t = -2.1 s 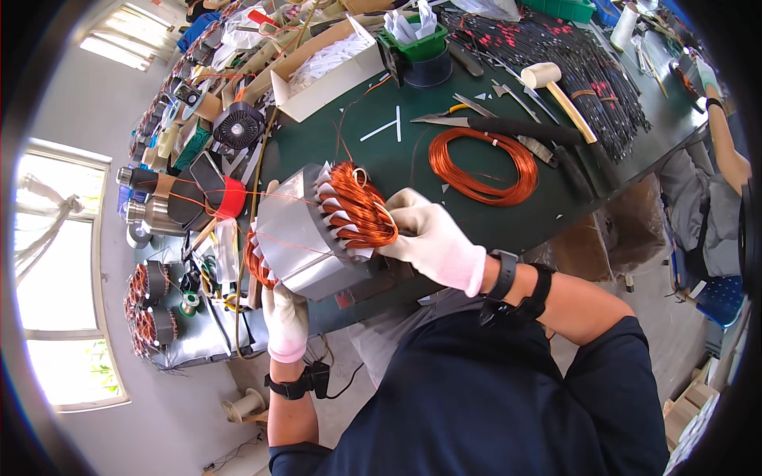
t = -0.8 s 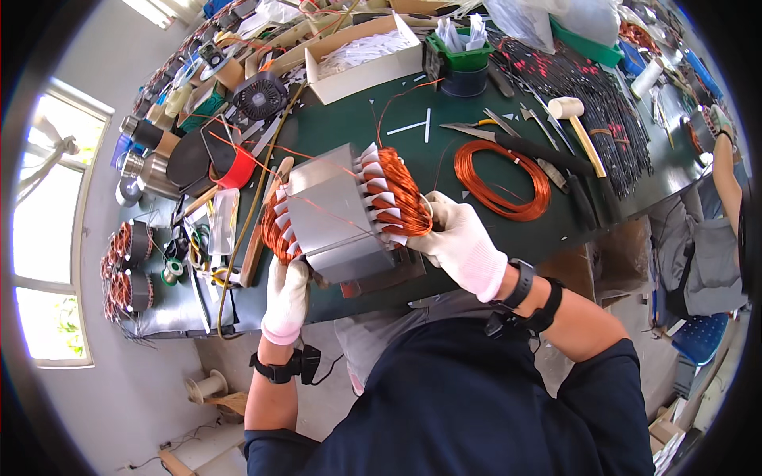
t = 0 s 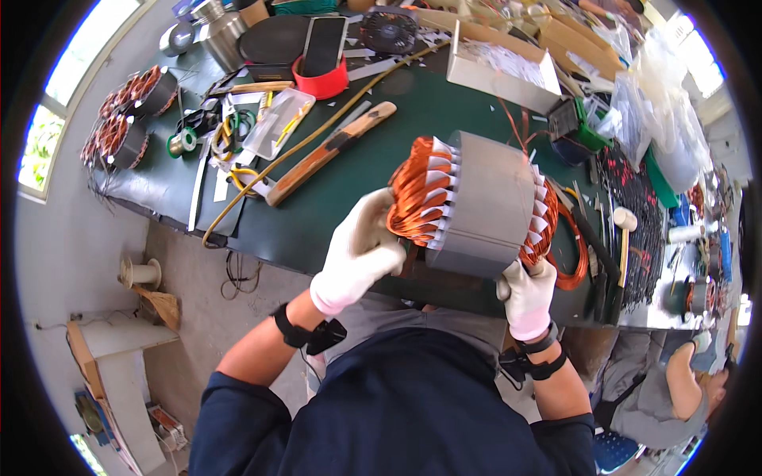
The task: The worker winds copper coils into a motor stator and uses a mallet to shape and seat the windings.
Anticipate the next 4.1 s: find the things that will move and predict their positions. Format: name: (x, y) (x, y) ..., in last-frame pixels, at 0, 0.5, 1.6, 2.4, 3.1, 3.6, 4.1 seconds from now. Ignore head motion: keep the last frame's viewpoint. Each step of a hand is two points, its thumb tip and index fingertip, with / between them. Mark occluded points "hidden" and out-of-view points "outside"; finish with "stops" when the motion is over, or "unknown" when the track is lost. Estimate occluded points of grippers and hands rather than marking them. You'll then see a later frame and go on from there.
motor stator with copper windings: (474, 205) (435, 205) (336, 230) (305, 239) (287, 240) (263, 274) (291, 263)
flat steel blade tool: (581, 241) (581, 241) (580, 230) (462, 158) (511, 261) (496, 249) hidden
left hand: (405, 251)/(400, 201) (374, 205)/(388, 178) (263, 222)/(281, 200) (197, 212)/(210, 191) (211, 197)/(228, 175) (201, 214)/(216, 192) (281, 202)/(296, 183)
right hand: (503, 262)/(500, 262) (501, 214)/(503, 205) (586, 250)/(591, 243) (482, 209)/(488, 197) (554, 281)/(551, 250) (524, 259)/(545, 246) (489, 238)/(490, 231)

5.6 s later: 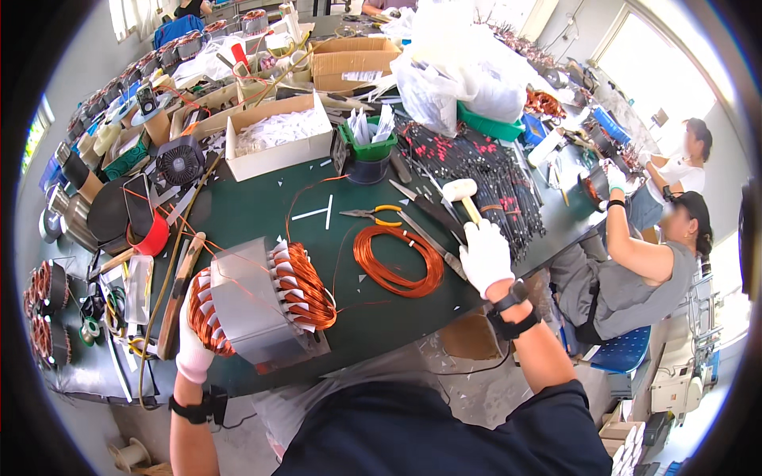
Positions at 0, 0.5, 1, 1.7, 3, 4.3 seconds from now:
motor stator with copper windings: (260, 297) (292, 294) (337, 272) (348, 262) (223, 335) (239, 324)
steel rod tool with black handle: (457, 226) hidden hidden hidden (342, 284) (362, 287)
left hand: (202, 297)/(205, 279) (240, 289)/(243, 277) (251, 294)/(252, 271) (254, 291)/(254, 274) (217, 322)/(205, 289) (366, 315)/(351, 295)
right hand: (464, 244)/(470, 234) (495, 255)/(496, 248) (440, 256)/(437, 252) (445, 242)/(440, 239) (366, 296)/(388, 275) (390, 294)/(412, 274)

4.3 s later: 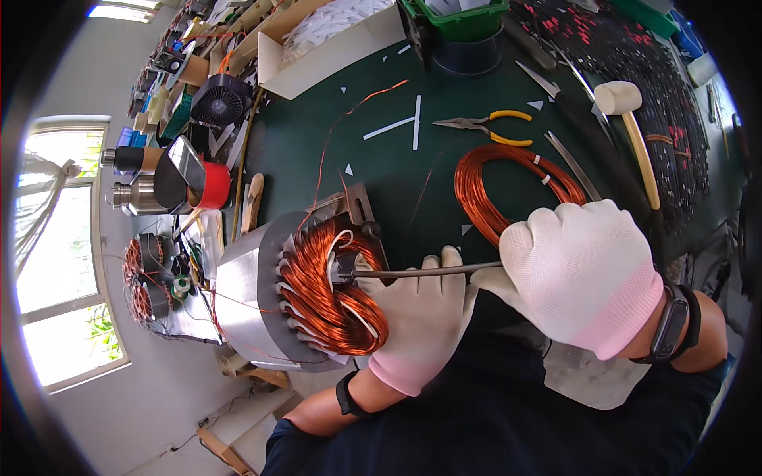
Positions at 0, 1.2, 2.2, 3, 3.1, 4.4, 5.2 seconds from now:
motor stator with copper windings: (300, 290) (280, 296) (280, 296) (280, 296) (280, 296) (396, 241) (360, 256)
steel rod tool with black handle: (452, 270) (466, 246) (469, 204) (453, 253) (453, 253) hidden hidden
left hand: (467, 280)/(447, 254) (351, 408)/(342, 426) (274, 384)/(254, 366) (218, 244)/(218, 239) (215, 250)/(216, 245) (281, 290)/(277, 284) (297, 286)/(293, 285)
right hand: (498, 276)/(538, 255) (468, 248)/(509, 238) (506, 235)/(473, 206) (517, 310)/(499, 301) (517, 314)/(496, 306) (580, 237)/(569, 201) (555, 234)/(548, 196)

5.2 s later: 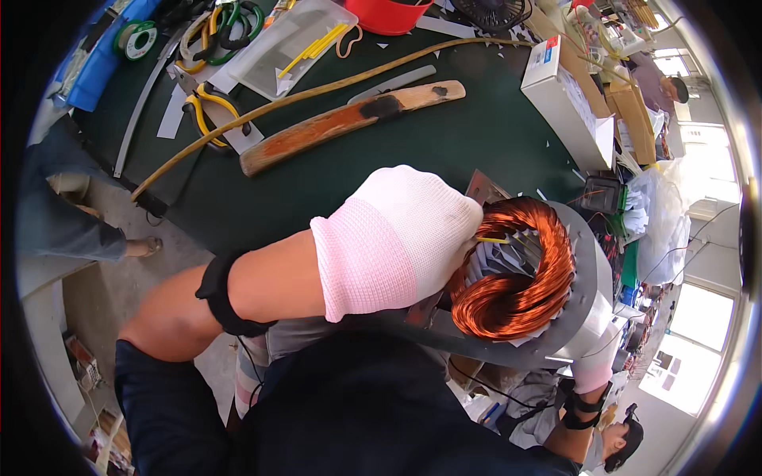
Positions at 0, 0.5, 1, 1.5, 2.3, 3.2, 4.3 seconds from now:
motor stator with copper windings: (526, 278) (526, 278) (497, 245) (497, 246) (523, 262) (537, 291) (440, 190)
steel rod tool with black handle: hidden (587, 294) (558, 292) (557, 298) hidden hidden (573, 311)
gray flat plastic strip: (392, 84) (392, 84) (392, 84) (392, 84) (468, 99) (508, 196) (398, 194)
left hand: (450, 248)/(435, 238) (461, 224)/(428, 217) (448, 193)/(458, 182) (468, 229)/(460, 211) (446, 104)/(436, 96) (466, 250)/(462, 235) (370, 172)/(390, 160)
right hand: (569, 331)/(579, 315) (572, 315)/(574, 317) (561, 310)/(569, 315) (564, 317)/(566, 318) (612, 292)/(616, 273) (629, 234)/(602, 221) (515, 232)/(499, 210)

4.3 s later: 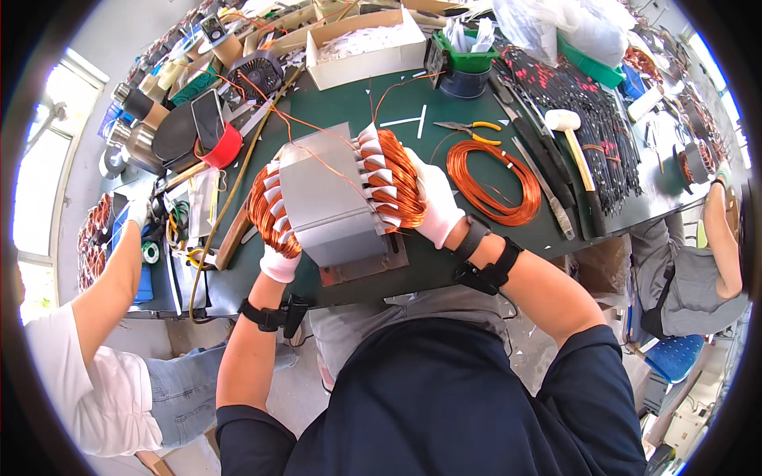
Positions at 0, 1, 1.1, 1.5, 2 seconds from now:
motor stator with copper windings: (333, 194) (372, 170) stops
white mallet with wooden handle: (573, 143) (583, 142) (593, 137) (613, 177) (382, 227)
worn wooden stick: (236, 232) (236, 232) (236, 232) (235, 227) (294, 263)
rusty metal stator cradle: (363, 264) (383, 236) (374, 229) stops
left hand: (301, 222)/(302, 206) (389, 287)/(364, 274) (335, 250)/(316, 235) (242, 245)/(227, 237) (304, 279)/(282, 275)
right hand: (389, 167)/(379, 164) (597, 186)/(601, 182) (597, 175)/(596, 181) (535, 212)/(534, 213) (409, 303)/(427, 292)

